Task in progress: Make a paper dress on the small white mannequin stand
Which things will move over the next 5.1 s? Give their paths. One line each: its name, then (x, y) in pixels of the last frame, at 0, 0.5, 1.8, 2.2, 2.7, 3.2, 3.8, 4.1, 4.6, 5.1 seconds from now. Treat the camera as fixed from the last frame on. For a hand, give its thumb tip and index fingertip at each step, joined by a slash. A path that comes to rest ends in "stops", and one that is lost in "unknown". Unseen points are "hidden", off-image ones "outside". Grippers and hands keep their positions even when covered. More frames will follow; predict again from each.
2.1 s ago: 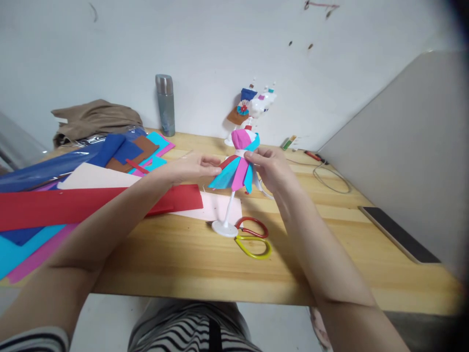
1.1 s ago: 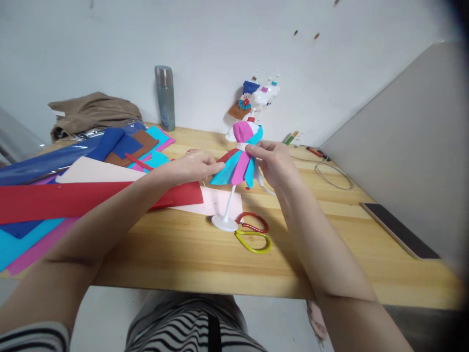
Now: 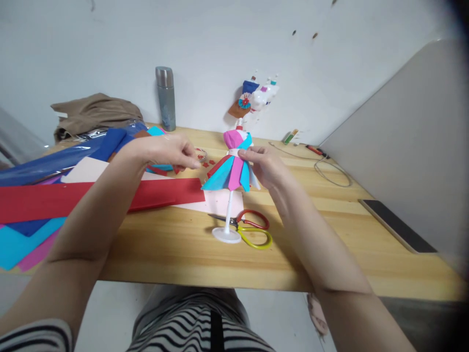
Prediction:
small white mannequin with pink and turquoise paper dress: (235, 172) (214, 204) (216, 212) (216, 209) (218, 206) (216, 207) (215, 207) (215, 208) (215, 207) (214, 203)
scissors with red and yellow handles: (245, 227) (245, 227) (245, 227) (245, 227) (245, 227) (245, 228) (298, 235) (270, 203) (235, 198) (225, 194)
thin sliver of white tape: hidden hidden (176, 200) (172, 200) (170, 198) (168, 192) (167, 193) (165, 197) (162, 198) (161, 196)
left hand: (199, 173)/(185, 173) (205, 185)/(204, 189) (207, 198)/(205, 201) (206, 197)/(203, 201) (204, 197)/(202, 200) (205, 198)/(200, 200) (203, 201)/(193, 198) (199, 203)/(192, 199) stops
right hand: (233, 153)/(240, 160) (203, 188)/(218, 191) (207, 193)/(217, 196) (201, 192)/(210, 197) (205, 189)/(209, 192) (257, 230)/(247, 227) (296, 232)/(280, 219) (265, 210)/(253, 196) (243, 193)/(226, 189) (230, 184)/(222, 189)

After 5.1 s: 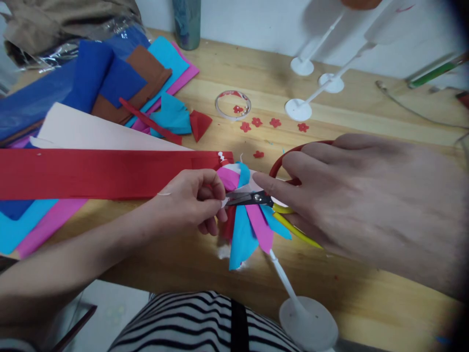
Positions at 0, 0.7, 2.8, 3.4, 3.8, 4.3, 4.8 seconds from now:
small white mannequin with pink and turquoise paper dress: (256, 221) (256, 221) (256, 234) (254, 230) stops
scissors with red and yellow handles: (277, 199) (277, 203) hidden (330, 248) stops
short pale pink paper strip: (224, 202) (225, 202) hidden (148, 213) hidden hidden hidden
thin sliver of white tape: (164, 194) (165, 193) (220, 194) (239, 214) (278, 192) (255, 200) (250, 200)
left hand: (225, 211)/(221, 202) (227, 213)/(223, 202) (258, 190)/(245, 200) unknown
right hand: (295, 186)/(273, 187) (294, 192)/(275, 191) (266, 240)/(252, 257) (256, 211)/(258, 244) (289, 190)/(298, 209) (266, 199)/(273, 213) (258, 199)/(262, 213)

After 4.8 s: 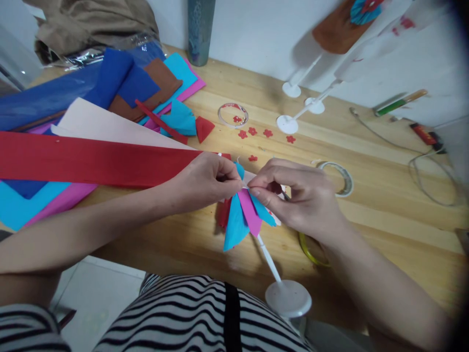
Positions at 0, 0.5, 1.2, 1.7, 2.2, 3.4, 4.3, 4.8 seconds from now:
left hand: (240, 187)/(227, 199) (223, 179)/(214, 190) (221, 183)/(219, 193) (225, 182)/(221, 193) (219, 185)/(222, 195) (231, 181)/(225, 193) (239, 184)/(234, 176) (235, 186)/(232, 177)
right hand: (251, 187)/(254, 198) (257, 183)/(260, 195) (239, 185)/(242, 192) stops

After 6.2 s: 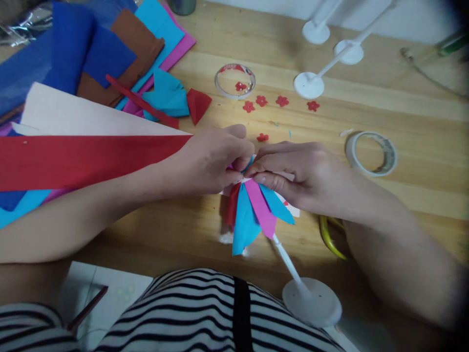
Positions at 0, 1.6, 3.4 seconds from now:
left hand: (238, 174)/(231, 174) (234, 169)/(234, 174) (254, 132)/(235, 144)
right hand: (256, 173)/(250, 187) (265, 181)/(258, 201) (290, 229)/(322, 247)

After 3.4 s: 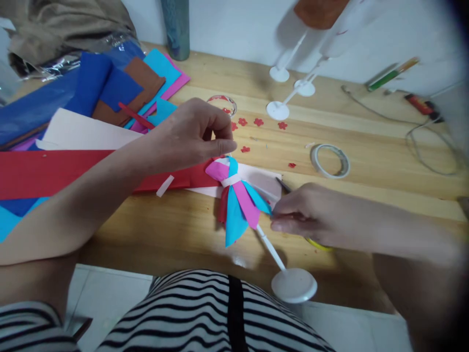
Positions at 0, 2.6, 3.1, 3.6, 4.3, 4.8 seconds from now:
small white mannequin with pink and turquoise paper dress: (244, 201) (251, 151) (269, 159) (271, 167) (280, 169) (288, 179)
left hand: (234, 144)/(222, 153) (318, 175)/(293, 120) (369, 197)/(315, 139) (379, 215)/(324, 145) (370, 220)/(331, 166) unknown
right hand: (269, 220)/(295, 233) (314, 172)/(318, 183) unknown

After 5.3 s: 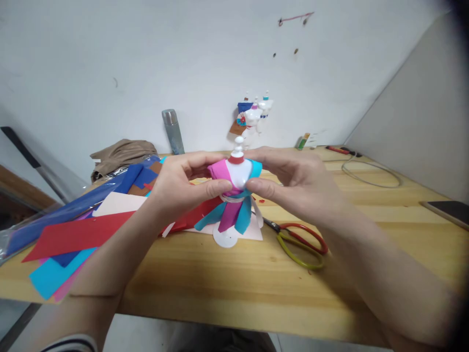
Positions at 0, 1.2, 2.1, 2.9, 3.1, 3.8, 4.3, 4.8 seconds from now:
small white mannequin with pink and turquoise paper dress: (234, 203) (232, 203) (230, 200) (231, 201) (234, 200) (221, 202) (219, 211) (213, 210)
left hand: (241, 184)/(235, 164) (240, 179)/(231, 170) (237, 180)/(233, 153) (245, 189)/(245, 168) (244, 189)/(240, 162) (217, 171)/(220, 147) (215, 179)/(221, 156) (214, 182)/(227, 173)
right hand: (237, 180)/(226, 164) (230, 183)/(224, 158) (230, 182)/(227, 160) (246, 167)/(237, 164) (246, 166)/(235, 165) (245, 181)/(225, 161) (237, 186)/(221, 172) (222, 174)/(204, 163)

